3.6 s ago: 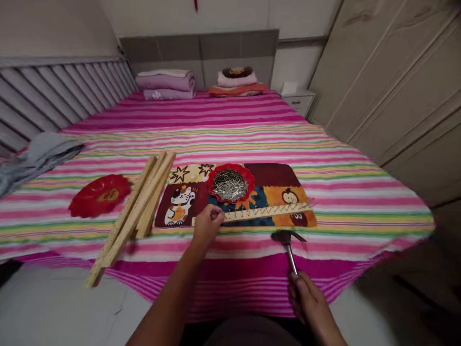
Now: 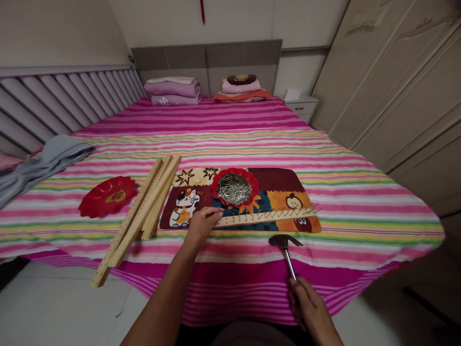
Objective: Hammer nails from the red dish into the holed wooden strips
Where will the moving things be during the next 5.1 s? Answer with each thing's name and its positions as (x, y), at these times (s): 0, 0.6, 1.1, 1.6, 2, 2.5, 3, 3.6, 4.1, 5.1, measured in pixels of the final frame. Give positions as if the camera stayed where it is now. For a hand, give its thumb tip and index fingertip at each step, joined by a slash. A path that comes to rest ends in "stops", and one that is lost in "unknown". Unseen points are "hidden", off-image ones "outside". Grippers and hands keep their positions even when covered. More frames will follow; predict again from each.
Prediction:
claw hammer: (290, 263) (290, 264) (290, 264) (290, 264) (290, 265) (290, 264) (286, 263) (266, 247) (264, 244) (289, 265)
left hand: (224, 213)/(223, 211) (225, 214)/(226, 214) (226, 216)/(226, 216) (225, 217)/(227, 218) (221, 218)/(223, 215) (218, 210)/(217, 217) (220, 216)/(216, 216) (224, 222)/(225, 221) (224, 223)/(226, 222) (214, 202)/(217, 201)
right hand: (290, 279)/(286, 280) (291, 278)/(286, 281) (291, 278)/(287, 283) (292, 278)/(288, 283) (291, 278)/(289, 284) (291, 277)/(289, 285) (285, 279)/(283, 285) (267, 264)/(266, 276) (266, 260)/(264, 272) (293, 285)/(286, 282)

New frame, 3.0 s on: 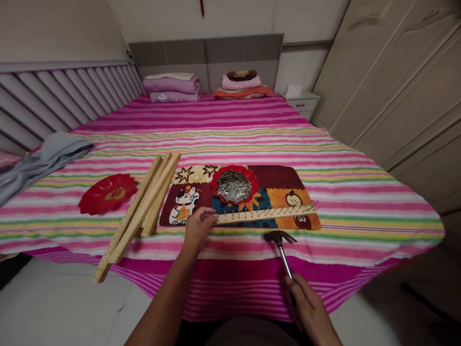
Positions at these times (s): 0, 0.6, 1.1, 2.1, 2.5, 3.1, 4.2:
claw hammer: (285, 259) (265, 244) (263, 241) (288, 262) (286, 261) stops
small metal nail: hidden hidden hidden hidden hidden (214, 190) (216, 214)
left hand: (219, 214)/(215, 213) (223, 219)/(224, 218) (223, 220)/(226, 219) (213, 200)/(216, 199) (222, 190)/(218, 193) (214, 186)/(211, 188) (216, 211)/(216, 213)
right hand: (284, 276)/(281, 282) (266, 260)/(265, 272) (265, 257)/(262, 268) (291, 281)/(285, 278) unknown

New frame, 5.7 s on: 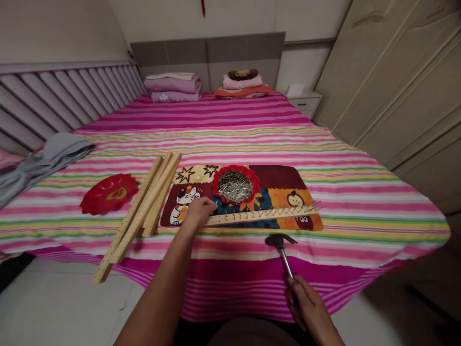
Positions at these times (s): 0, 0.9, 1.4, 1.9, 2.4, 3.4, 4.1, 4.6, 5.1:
small metal nail: hidden hidden hidden hidden hidden (211, 212) (218, 217) stops
left hand: (217, 207)/(215, 209) (219, 213)/(219, 214) (217, 218)/(219, 214) (224, 192)/(221, 196) (225, 193)/(224, 196) (213, 212)/(210, 208) (218, 217)/(218, 217) (218, 220)/(220, 220) (216, 222)/(216, 219)

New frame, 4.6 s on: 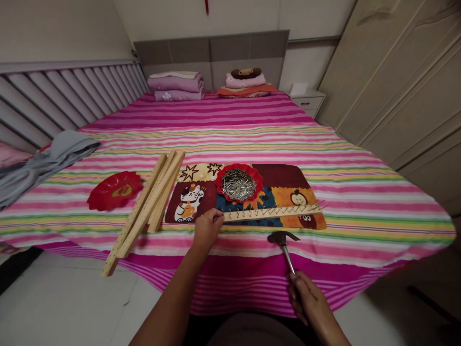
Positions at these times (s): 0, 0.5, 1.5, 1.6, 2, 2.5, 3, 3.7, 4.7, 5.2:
small metal nail: hidden hidden hidden hidden hidden (219, 194) (213, 208) (215, 211) (215, 214) hidden
left hand: (222, 217)/(223, 217) (219, 219)/(220, 216) (227, 190)/(226, 192) (226, 191)/(225, 192) (227, 194)/(227, 196) (220, 193)/(218, 195) (210, 211)/(213, 206) (218, 211)/(216, 210) (215, 214)/(215, 212) (228, 193)/(229, 194)
right hand: (291, 272)/(289, 281) (289, 279)/(286, 282) (302, 276)/(296, 279) unknown

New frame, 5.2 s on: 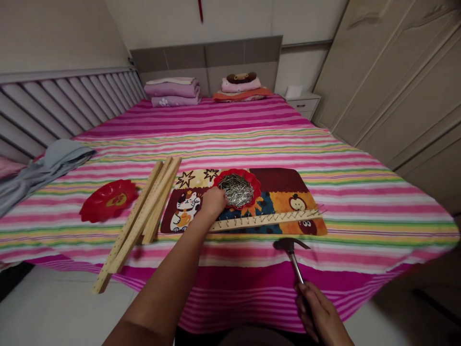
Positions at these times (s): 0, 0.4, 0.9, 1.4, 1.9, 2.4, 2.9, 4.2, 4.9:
holed wooden strip with nails: (259, 220) (259, 220) (259, 220) (259, 220) (259, 220) (259, 220) (257, 220) (278, 216) (278, 216)
left hand: (225, 199)/(226, 200) (223, 198)/(224, 200) (205, 222)/(206, 215) (212, 224)/(210, 221) (212, 224)/(211, 223) (212, 227)/(212, 229) (209, 229)/(207, 224) (220, 203)/(223, 201) (224, 195)/(223, 196)

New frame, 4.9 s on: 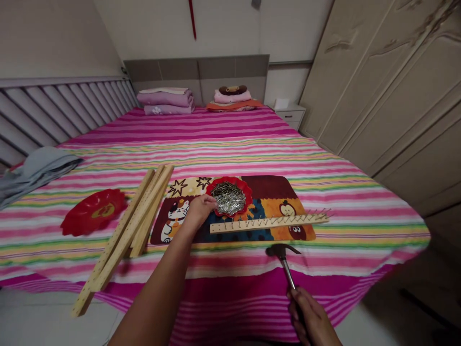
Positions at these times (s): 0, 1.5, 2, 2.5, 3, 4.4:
small metal nail: (218, 205) (219, 222) hidden hidden hidden hidden
small metal nail: hidden hidden hidden hidden (208, 209) (219, 227)
left hand: (217, 204)/(216, 204) (219, 222)/(220, 222) (211, 214)/(213, 212) (219, 206)/(218, 208) (210, 208)/(208, 208) (218, 230)/(220, 230)

